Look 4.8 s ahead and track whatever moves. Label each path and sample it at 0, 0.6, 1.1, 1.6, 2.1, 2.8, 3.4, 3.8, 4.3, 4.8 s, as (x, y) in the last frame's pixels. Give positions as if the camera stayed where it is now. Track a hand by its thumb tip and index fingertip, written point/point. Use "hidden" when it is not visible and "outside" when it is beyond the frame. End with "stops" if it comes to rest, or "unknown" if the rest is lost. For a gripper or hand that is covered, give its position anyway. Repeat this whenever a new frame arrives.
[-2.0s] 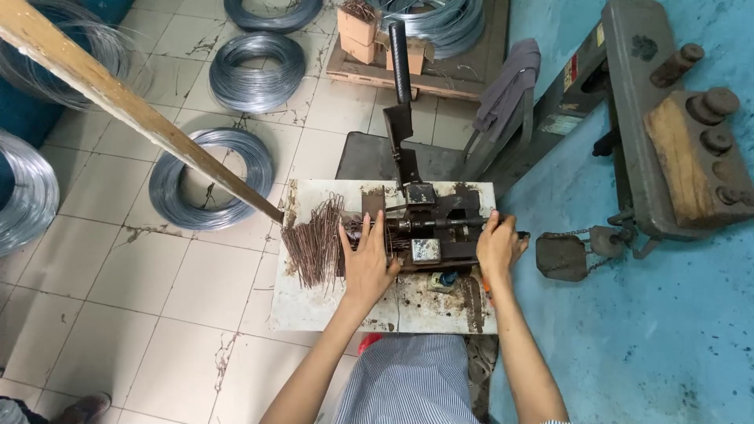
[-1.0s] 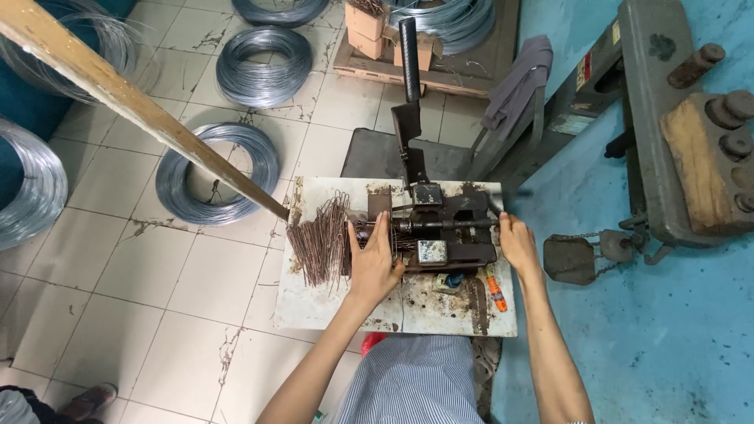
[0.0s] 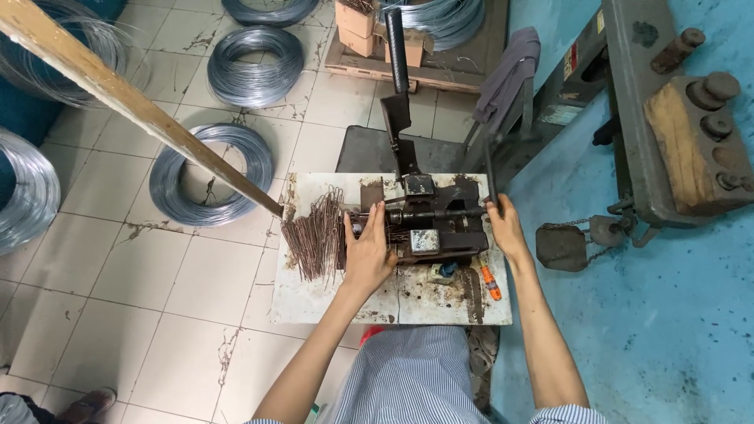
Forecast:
black clamp lever with long handle: (401, 94) (401, 94) (409, 84) (436, 225) (436, 249) (431, 252) (433, 253) (432, 251) (434, 243) (434, 241)
black metal hand crank: (490, 172) (505, 218) (514, 216) (508, 217) (507, 219) (490, 225) (512, 246) (517, 196) (497, 169) (489, 201)
left hand: (388, 257)/(381, 205) (404, 190)/(374, 153) (426, 63)/(410, 45) (478, 288)/(464, 280) (487, 332)/(479, 312) (489, 307)/(482, 290) (488, 306)/(471, 301) (496, 306)/(471, 306) (495, 294)/(489, 276) (495, 291)/(490, 273)
right hand: (491, 199)/(487, 199) (488, 207)/(487, 228) (500, 208)/(503, 209) (497, 208)/(497, 212) (498, 208)/(494, 210) (488, 246)/(493, 219) (538, 294)/(542, 288) (555, 195)/(551, 185) (514, 161)/(511, 119) (495, 219)/(479, 184)

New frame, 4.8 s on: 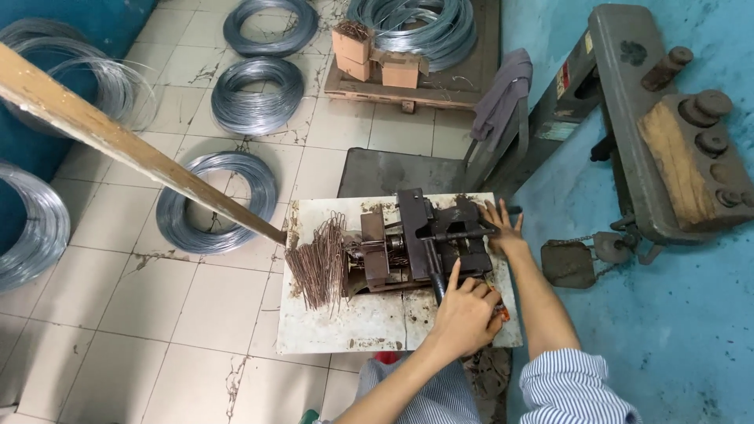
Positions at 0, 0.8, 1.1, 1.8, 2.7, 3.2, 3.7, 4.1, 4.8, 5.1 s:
black metal hand crank: (491, 221) (495, 238) (493, 240) (505, 272) (504, 200) (484, 207) (491, 228) stops
left hand: (501, 319)/(495, 300) (498, 316)/(488, 300) (496, 314)/(487, 298) (494, 330)/(484, 307) (489, 323)/(484, 296) (487, 314)/(480, 294) (484, 308)/(477, 293) stops
right hand: (498, 239)/(480, 204) (496, 262)/(479, 238) (495, 261)/(482, 241) (531, 324)/(519, 309) (530, 176)/(531, 156) (494, 218)/(490, 176) (488, 253)/(485, 221) (492, 258)/(486, 221) stops

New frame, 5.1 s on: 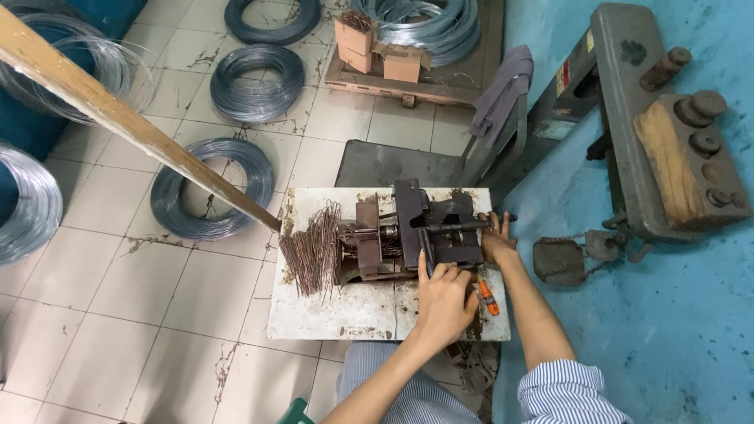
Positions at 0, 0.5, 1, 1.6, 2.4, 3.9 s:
black metal hand crank: (487, 220) (487, 221) (487, 221) (485, 238) (519, 231) (482, 210)
left hand: (476, 291)/(468, 280) (477, 291)/(469, 280) (478, 291)/(470, 280) (463, 290)/(466, 278) (456, 309)/(471, 282) (468, 291)/(469, 277)
right hand: (486, 254)/(483, 213) (489, 256)/(483, 213) (488, 252)/(481, 212) (489, 260)/(489, 255) (569, 249)/(557, 236) (492, 208)/(486, 188)

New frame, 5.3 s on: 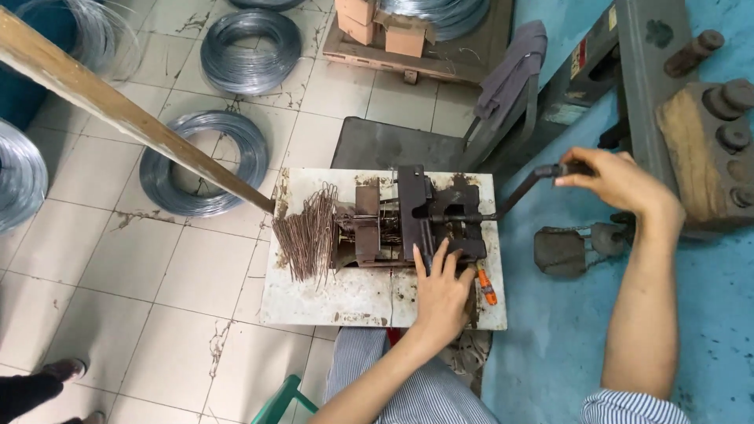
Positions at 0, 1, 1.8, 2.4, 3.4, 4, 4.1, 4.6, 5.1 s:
black metal hand crank: (517, 193) (491, 213) (504, 261) (525, 225) (499, 175) (491, 219) (490, 231) (488, 233) (494, 227)
left hand: (456, 306)/(468, 275) (464, 293)/(465, 272) (450, 294)/(467, 269) (448, 302)/(476, 275) (469, 299)/(476, 279) (455, 293)/(473, 269) (457, 293)/(473, 271) (465, 280)/(475, 274) (389, 199)/(379, 176)
right hand: (556, 183)/(562, 176) (488, 233)/(487, 197) (530, 311)/(527, 298) (575, 247)/(566, 230) (510, 159)/(531, 115) (491, 247)/(491, 209) (487, 268)/(491, 233) (496, 255)/(495, 232) (418, 290)/(431, 278)

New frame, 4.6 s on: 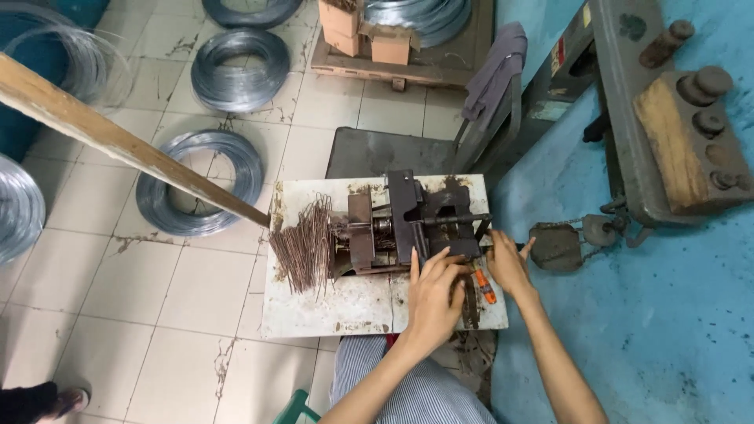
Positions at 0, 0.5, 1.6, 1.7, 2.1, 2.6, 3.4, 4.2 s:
black clamp lever with long handle: (421, 245) (423, 258) (386, 98) stops
black metal hand crank: (482, 232) (484, 226) (484, 226) (484, 226) (495, 220) (505, 223) (494, 223) (494, 223)
left hand: (459, 280)/(469, 273) (381, 205)/(369, 183) (375, 207)/(372, 186) (375, 207)/(375, 188) (375, 214)/(385, 201) (374, 212)/(384, 201) (357, 211)/(358, 190) (320, 257)/(313, 247)
right hand: (492, 254)/(489, 231) (415, 293)/(427, 281) (387, 101)/(397, 88) (409, 120)/(416, 110) (479, 193)/(475, 206) (506, 203)/(490, 217) (418, 214)/(412, 217) (325, 279)/(320, 246)

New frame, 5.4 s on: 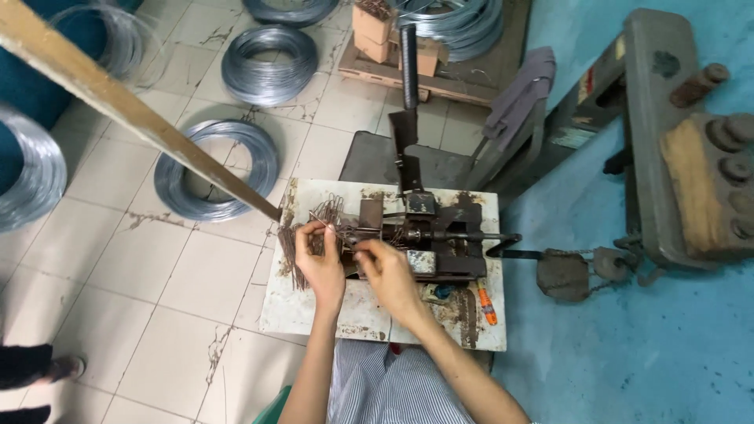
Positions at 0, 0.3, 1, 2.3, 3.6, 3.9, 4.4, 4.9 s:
thin copper wire piece: (344, 239) (408, 218) (402, 229) (399, 233) (389, 244) (386, 249) stops
left hand: (331, 227)/(326, 220) (358, 224)/(359, 212) (352, 239)/(366, 219) (361, 251)/(377, 226) (370, 254)/(379, 227) (374, 254)/(379, 228) (393, 253)/(379, 226) (388, 254)/(377, 222)
right hand: (361, 258)/(354, 251) (428, 232)/(423, 228) (434, 237)/(432, 238) (422, 241)/(423, 241) (384, 287)/(389, 265) (374, 292)/(381, 268) (374, 296)/(377, 272) (451, 269)/(458, 263)

